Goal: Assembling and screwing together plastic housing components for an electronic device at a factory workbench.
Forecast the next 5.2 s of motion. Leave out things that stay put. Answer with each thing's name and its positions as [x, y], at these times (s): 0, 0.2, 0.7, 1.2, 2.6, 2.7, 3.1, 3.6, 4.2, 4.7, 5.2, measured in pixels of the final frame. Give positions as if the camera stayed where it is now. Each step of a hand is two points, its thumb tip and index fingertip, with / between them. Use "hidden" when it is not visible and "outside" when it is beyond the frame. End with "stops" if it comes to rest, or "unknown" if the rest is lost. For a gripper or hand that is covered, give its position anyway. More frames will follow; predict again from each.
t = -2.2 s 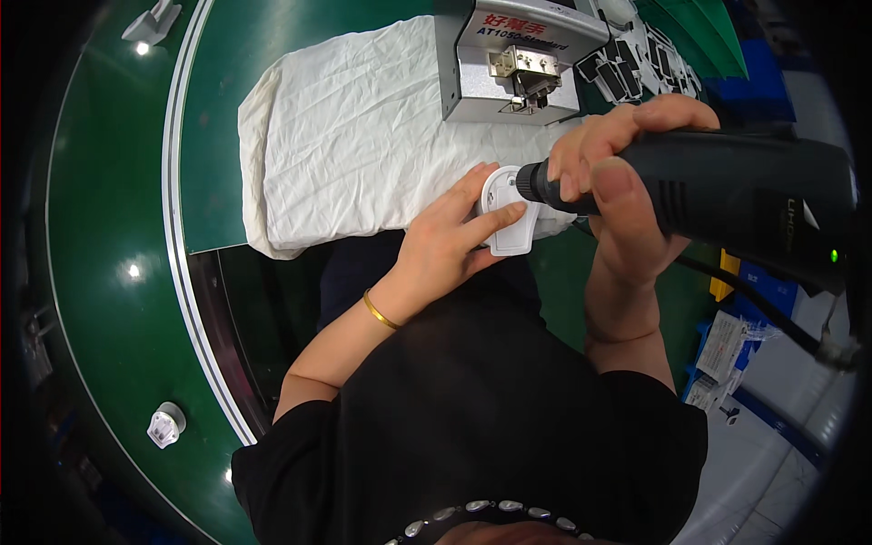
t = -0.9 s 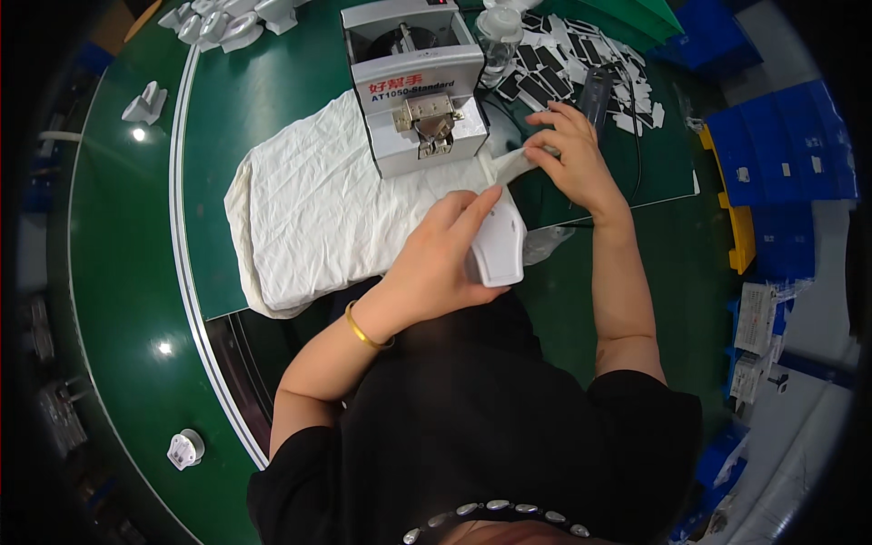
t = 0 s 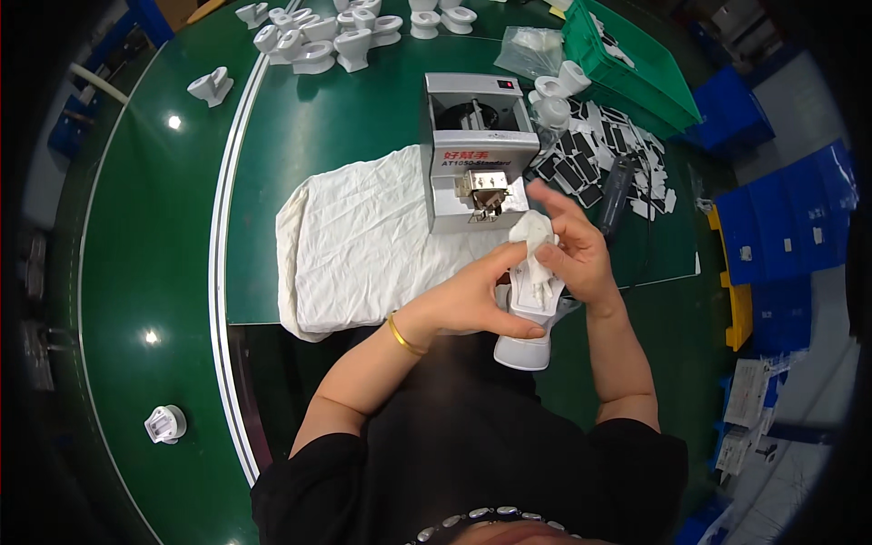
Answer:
white toilet-shaped plastic housing: [529, 311] [520, 293] [464, 296] [465, 301] [452, 297] [453, 297] [456, 295] [468, 299] [424, 297] [251, 215] [185, 213]
white toilet-shaped plastic housing: [165, 424] [165, 424] [165, 424] [165, 424] [165, 424] [165, 424] [165, 424] [165, 424] [165, 424] [165, 424] [159, 358]
small white wiping rag: [537, 249] [577, 171] [561, 107] hidden [500, 295] [517, 283] [518, 305] [484, 343] [545, 242] stops
left hand: [533, 337]/[546, 253] [522, 337]/[526, 234] [485, 332]/[460, 253] [472, 329]/[444, 258] [472, 331]/[433, 250] [470, 331]/[432, 250] [471, 330]/[431, 249] [472, 331]/[434, 248] [457, 325]/[379, 237] [255, 231]/[237, 218] [181, 278]/[145, 259]
right hand: [533, 248]/[534, 233] [576, 158]/[575, 147] [567, 110]/[560, 101] [568, 143]/[560, 132] [513, 290]/[504, 281] [518, 293]/[510, 281] [529, 311]/[513, 305] [514, 326]/[499, 324] [453, 334]/[455, 287] [436, 297]/[438, 231] [465, 287]/[458, 265]

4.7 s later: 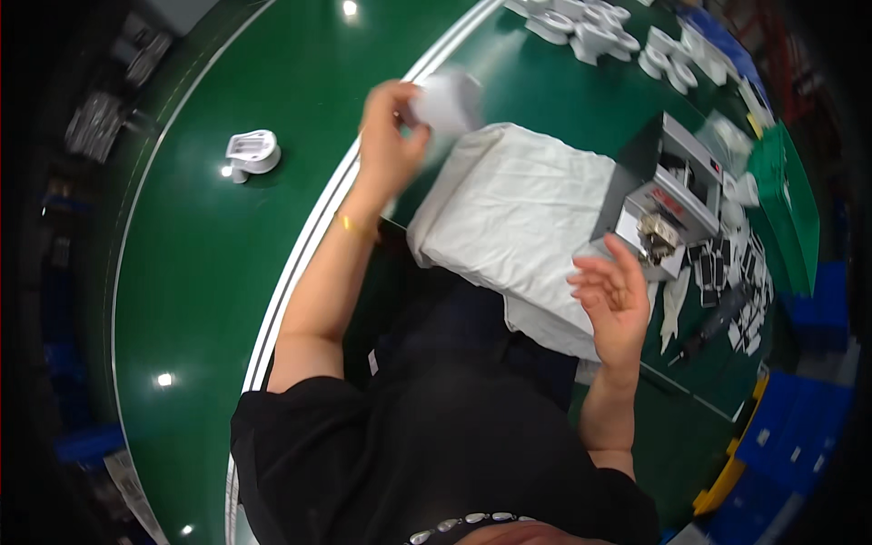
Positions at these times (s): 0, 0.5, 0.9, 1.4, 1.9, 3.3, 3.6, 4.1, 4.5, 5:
white toilet-shaped plastic housing: [446, 104] [505, 1] stops
white toilet-shaped plastic housing: [252, 153] [241, 161] [237, 164] [537, 223] [623, 274] [692, 513] [682, 519] [675, 512] [679, 431] [629, 326]
small white battery cover: hidden hidden hidden [703, 258] [585, 287] hidden hidden hidden hidden [592, 323]
left hand: [423, 125]/[415, 101] [301, 125]/[276, 86] [232, 167]/[236, 139] [509, 201]/[508, 145] [589, 232]/[597, 215] [659, 405]/[687, 363] [670, 402]/[686, 380] [673, 389]/[681, 369] [617, 379]/[663, 334] [576, 357]/[604, 269]
right hand: [576, 294]/[604, 238] [589, 303]/[593, 280] [656, 293]/[657, 283] [702, 265]/[713, 252] [601, 287]/[618, 261] [646, 395]/[691, 374] [650, 402]/[688, 389] [655, 397]/[686, 388] [635, 370]/[668, 355] [711, 296]/[728, 307]

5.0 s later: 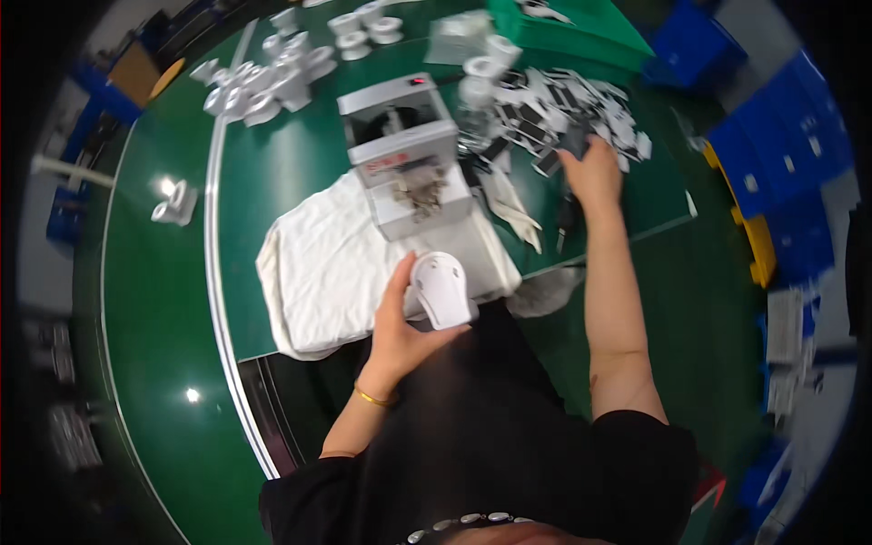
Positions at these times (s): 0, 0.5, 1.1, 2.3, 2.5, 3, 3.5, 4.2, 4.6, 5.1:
white toilet-shaped plastic housing: [440, 289] [426, 288] [432, 293] [441, 292] [443, 295] [413, 284] [389, 250] [175, 237] [174, 207] [174, 207]
black electric screwdriver: [574, 157] [603, 135] [413, 116] [455, 226] [466, 219] [576, 157] [532, 168] [535, 176] [529, 173] [528, 176]
left hand: [461, 327]/[411, 255] [458, 327]/[446, 282] [458, 325]/[449, 285] [460, 323]/[446, 283] [462, 326]/[449, 284] [442, 323]/[463, 301] [341, 299]/[332, 274] [201, 239]/[188, 253] [231, 242]/[204, 241] [290, 211]/[263, 198]
right hand: [556, 158]/[584, 147] [602, 127]/[592, 89] [377, 163]/[363, 111] [401, 258]/[394, 204] [402, 258]/[396, 212] [552, 141]/[565, 132] [516, 162]/[529, 139] [530, 156]/[539, 137] [530, 152]/[534, 139] [527, 151]/[529, 140]

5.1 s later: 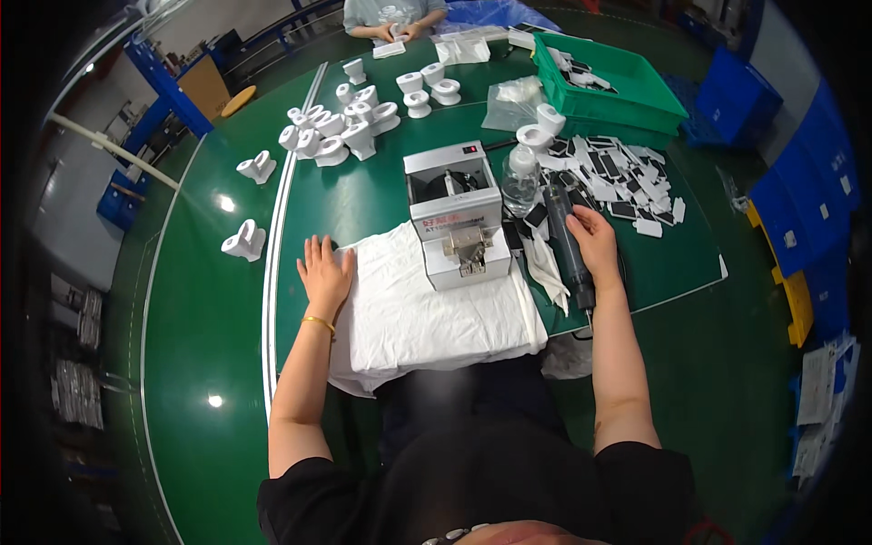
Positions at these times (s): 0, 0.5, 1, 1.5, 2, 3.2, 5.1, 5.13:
silver screw feeder machine: [458, 215] [462, 213] [424, 204] stops
left hand: [351, 252]/[327, 236] [398, 213]/[419, 212] [377, 208]/[400, 208] [364, 244]/[368, 231] [379, 244]/[372, 231] [388, 247]/[377, 233] [392, 266]/[375, 239] [393, 266]/[376, 239]
right hand: [569, 219]/[572, 207] [517, 217]/[502, 208] [461, 204]/[461, 196] [486, 239]/[491, 228] [527, 225]/[528, 215] [510, 228]/[514, 222] [512, 253]/[511, 252] [512, 254]/[511, 253]

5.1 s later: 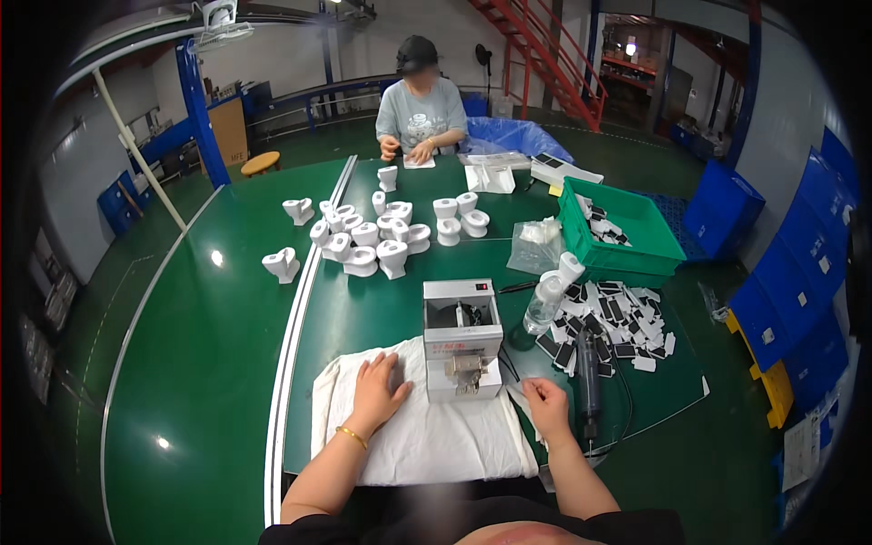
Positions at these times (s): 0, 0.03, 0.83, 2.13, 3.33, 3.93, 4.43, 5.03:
white toilet-shaped plastic housing: [570, 267] [570, 267] [570, 267] [570, 267] [570, 267] [548, 267] [503, 457] [474, 471]
clear plastic bottle with white cap: [542, 305] [542, 305] [542, 305] [542, 305] [515, 287] [496, 275] [496, 275] hidden
left hand: [409, 385]/[395, 357] [410, 386]/[396, 357] [409, 383]/[395, 355] [428, 367]/[416, 356] [407, 377]/[397, 355] [408, 378]/[397, 355] [491, 489]/[480, 412] [477, 496]/[462, 441]
right hand: [525, 384]/[522, 384] [524, 385]/[522, 384] [528, 383]/[524, 381] [551, 355]/[552, 373] [509, 295]/[534, 270] [571, 263]/[559, 268] [521, 421]/[503, 436] [538, 415]/[541, 408]

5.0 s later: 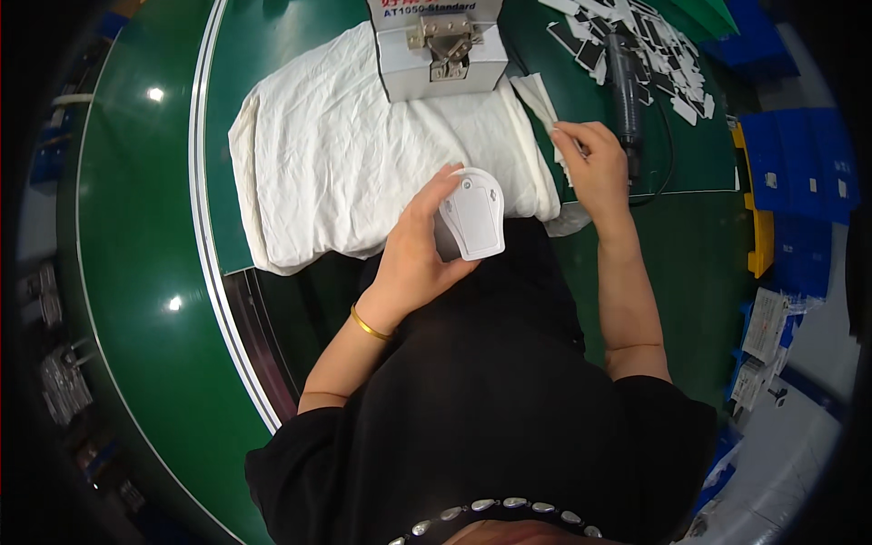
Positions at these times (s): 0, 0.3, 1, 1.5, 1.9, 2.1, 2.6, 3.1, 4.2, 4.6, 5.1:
white toilet-shaped plastic housing: [471, 214] [472, 211] [488, 213] [482, 210] [486, 208] [483, 210] [482, 213] [478, 209] [486, 206] [486, 202] [487, 198]
small white wiping rag: [542, 113] [534, 172] [519, 187] [486, 196] [515, 195] [538, 209] [514, 244] [507, 238] [509, 234] [503, 267] [481, 275]
left hand: [478, 254]/[450, 166] [475, 253]/[489, 207] [476, 253]/[495, 209] [477, 252]/[492, 212] [482, 246]/[497, 210] [480, 245]/[496, 208] [484, 243]/[422, 165] [483, 241]/[423, 164] stops
right hand: [557, 135]/[560, 126] [552, 176]/[557, 169] [505, 167]/[505, 160] [464, 173]/[467, 166] [495, 169]/[497, 164] [530, 183]/[531, 177] [509, 206]/[499, 198] [504, 193]/[497, 188] [513, 249]/[506, 244] [498, 242]/[490, 237] [487, 225]/[479, 219]

